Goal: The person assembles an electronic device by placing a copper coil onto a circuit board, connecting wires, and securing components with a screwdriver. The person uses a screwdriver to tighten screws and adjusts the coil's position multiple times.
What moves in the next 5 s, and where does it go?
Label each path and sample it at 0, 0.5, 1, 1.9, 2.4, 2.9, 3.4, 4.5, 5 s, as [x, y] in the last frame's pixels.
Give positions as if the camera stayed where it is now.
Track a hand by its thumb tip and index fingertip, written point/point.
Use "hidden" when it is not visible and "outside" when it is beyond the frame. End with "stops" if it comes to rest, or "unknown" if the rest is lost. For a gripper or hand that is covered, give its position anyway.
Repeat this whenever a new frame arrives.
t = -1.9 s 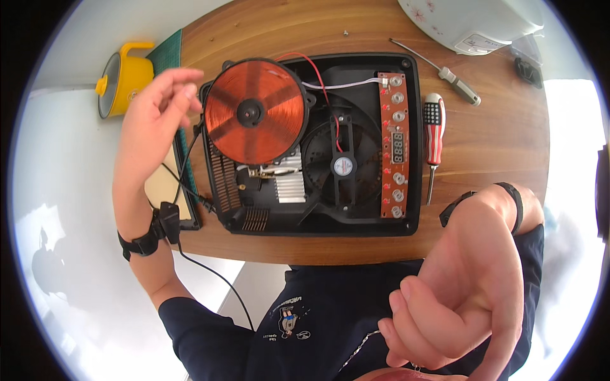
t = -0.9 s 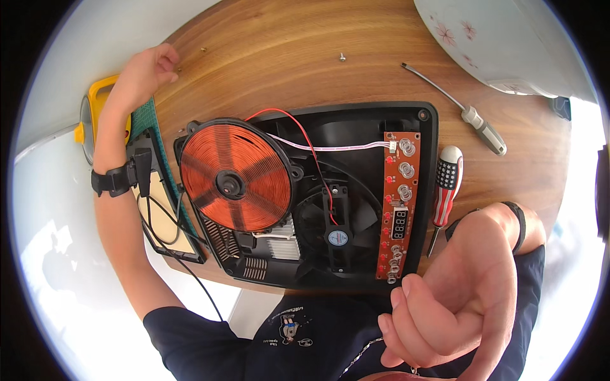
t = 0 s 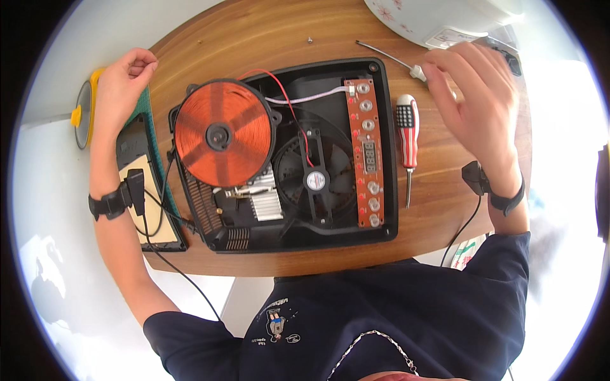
red and white flag-pattern screwdriver: [408, 145] [409, 140] [478, 310] [335, 319] [349, 261] [300, 127] [213, 259] [231, 186] [229, 200]
small brass screw: hidden hidden [278, 210] [263, 182] [261, 177] [211, 176] [236, 184] [226, 205] [233, 213]
left hand: [155, 63]/[153, 61] [234, 148]/[235, 137] [266, 210]/[269, 197] [251, 184]/[254, 168] [252, 182]/[254, 168] [211, 181]/[203, 161] [233, 185]/[231, 176] [219, 187]/[216, 179] [228, 197]/[226, 190]
right hand: [429, 80]/[441, 76] [403, 121]/[413, 80] unknown

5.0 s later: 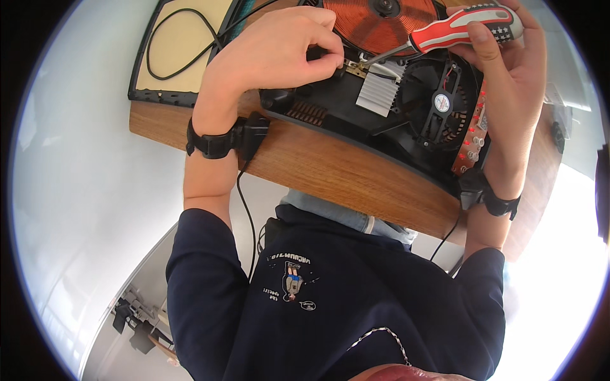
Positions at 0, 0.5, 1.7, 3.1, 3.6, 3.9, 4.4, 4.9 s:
red and white flag-pattern screwdriver: [445, 33] [449, 36] [458, 37] [426, 38] [421, 37] [420, 36] [400, 32] [395, 29]
small brass screw: [363, 66] [366, 67] [371, 65] [352, 63] [349, 64] [349, 64] [347, 64] [344, 60]
left hand: [341, 60]/[336, 55] [339, 62]/[338, 54] [342, 75]/[351, 65] [342, 74]/[346, 65] [343, 77]/[347, 66] [344, 76]/[349, 68] [332, 85]/[347, 74] [341, 92]/[356, 76]
right hand: [475, 15]/outside [479, 16]/outside [479, 14]/outside [444, 34]/outside [437, 42]/outside [433, 37]/outside [411, 37]/outside [398, 48]/outside

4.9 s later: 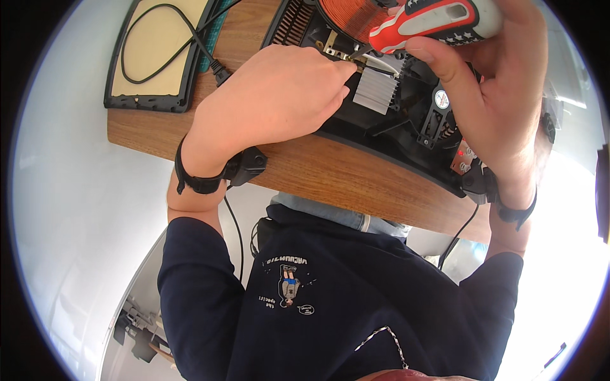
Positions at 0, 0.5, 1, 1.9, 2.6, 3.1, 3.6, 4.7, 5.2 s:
red and white flag-pattern screwdriver: [412, 26] [409, 26] [388, 24] [369, 32] [367, 23] [376, 21] [383, 29] [374, 31] [374, 29]
left hand: [335, 88]/[351, 70] [334, 98]/[346, 73] [327, 13]/[323, 10] [335, 9]/[333, 7] stops
right hand: [412, 46]/outside [383, 25]/outside outside [391, 44]/outside [386, 37]/outside [388, 28]/outside [395, 28]/outside [388, 20]/outside [383, 18]/outside

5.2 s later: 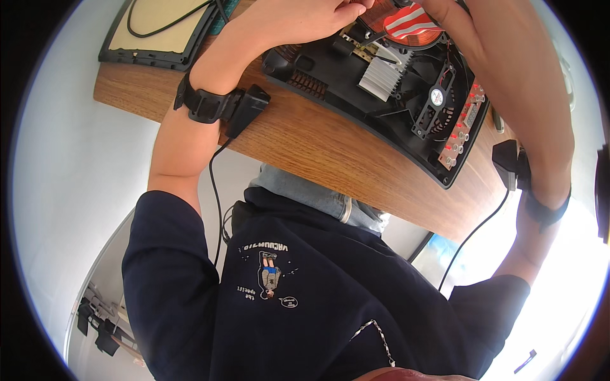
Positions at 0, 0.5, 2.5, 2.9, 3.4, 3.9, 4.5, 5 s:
red and white flag-pattern screwdriver: [410, 21] [397, 19] outside outside outside outside outside [530, 45]
left hand: [360, 5]/outside [356, 5]/outside [336, 21]/[337, 10] [334, 25]/[340, 18] [350, 15]/[356, 12] [343, 40]/[354, 31] [335, 38]/[343, 30] [331, 29]/[336, 28]
right hand: [419, 14]/outside [415, 5]/outside outside outside outside outside outside [500, 25]/[501, 21]

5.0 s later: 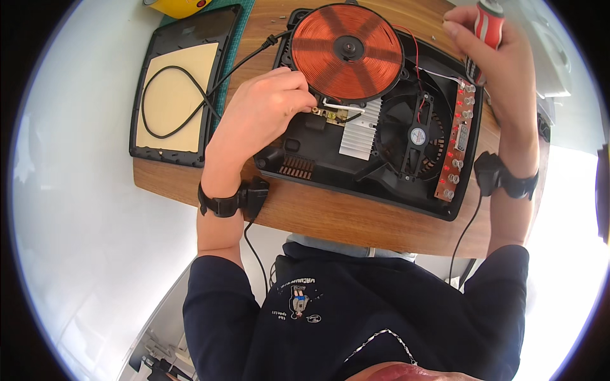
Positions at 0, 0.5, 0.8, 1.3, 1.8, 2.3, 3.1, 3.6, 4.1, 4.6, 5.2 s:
red and white flag-pattern screwdriver: [488, 30] [525, 80] [526, 80] [506, 79] [478, 100] [491, 93] [481, 81] [475, 80] [475, 81] [451, 91] [452, 102]
small brass screw: [444, 23] [480, 60] [481, 59] [455, 65] [423, 105] [447, 105] [374, 1] [378, 11] [379, 17] [375, 21] [337, 26]
left hand: [302, 106]/[305, 104] [300, 107]/[304, 102] [300, 109]/[304, 107] [307, 97]/[311, 90] [388, 118]/[405, 87] [432, 108]/[449, 95] [370, 8]/outside [374, 19]/outside [374, 24]/[372, 4] [377, 31]/[375, 3] [405, 72]/[403, 32]
right hand: [448, 27]/[450, 19] [486, 71]/[484, 54] [487, 70]/[486, 54] [459, 77]/[460, 64] [423, 114]/[432, 99] [446, 105]/[447, 90] [449, 88]/[474, 64] [447, 86]/[472, 59] [450, 85]/[477, 61] [425, 106]/[427, 78] [422, 119]/[409, 90]

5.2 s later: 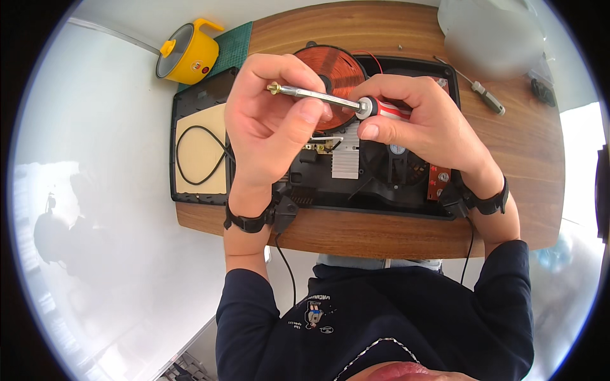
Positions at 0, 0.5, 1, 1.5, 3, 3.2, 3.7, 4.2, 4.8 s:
red and white flag-pattern screwdriver: [379, 109] [352, 115] [319, 75] [356, 37] [371, 41] [372, 44] [367, 50] [383, 88] [344, 118]
small brass screw: [273, 88] [207, 94] [163, 105] [201, 43] hidden hidden hidden [298, 117] [298, 151]
left hand: [320, 104]/[305, 77] [297, 111]/[283, 88] [248, 99]/[242, 76] [289, 140]/[288, 134] [295, 143]/[293, 139] stops
right hand: [353, 133]/[354, 111] [356, 148]/[345, 95] [396, 69]/[366, 49] [435, 41]/[397, 27] [429, 49]/[402, 27] [429, 49]/[401, 29] [424, 55]/[400, 32] [415, 75]/[410, 41] [367, 110]/[357, 79]

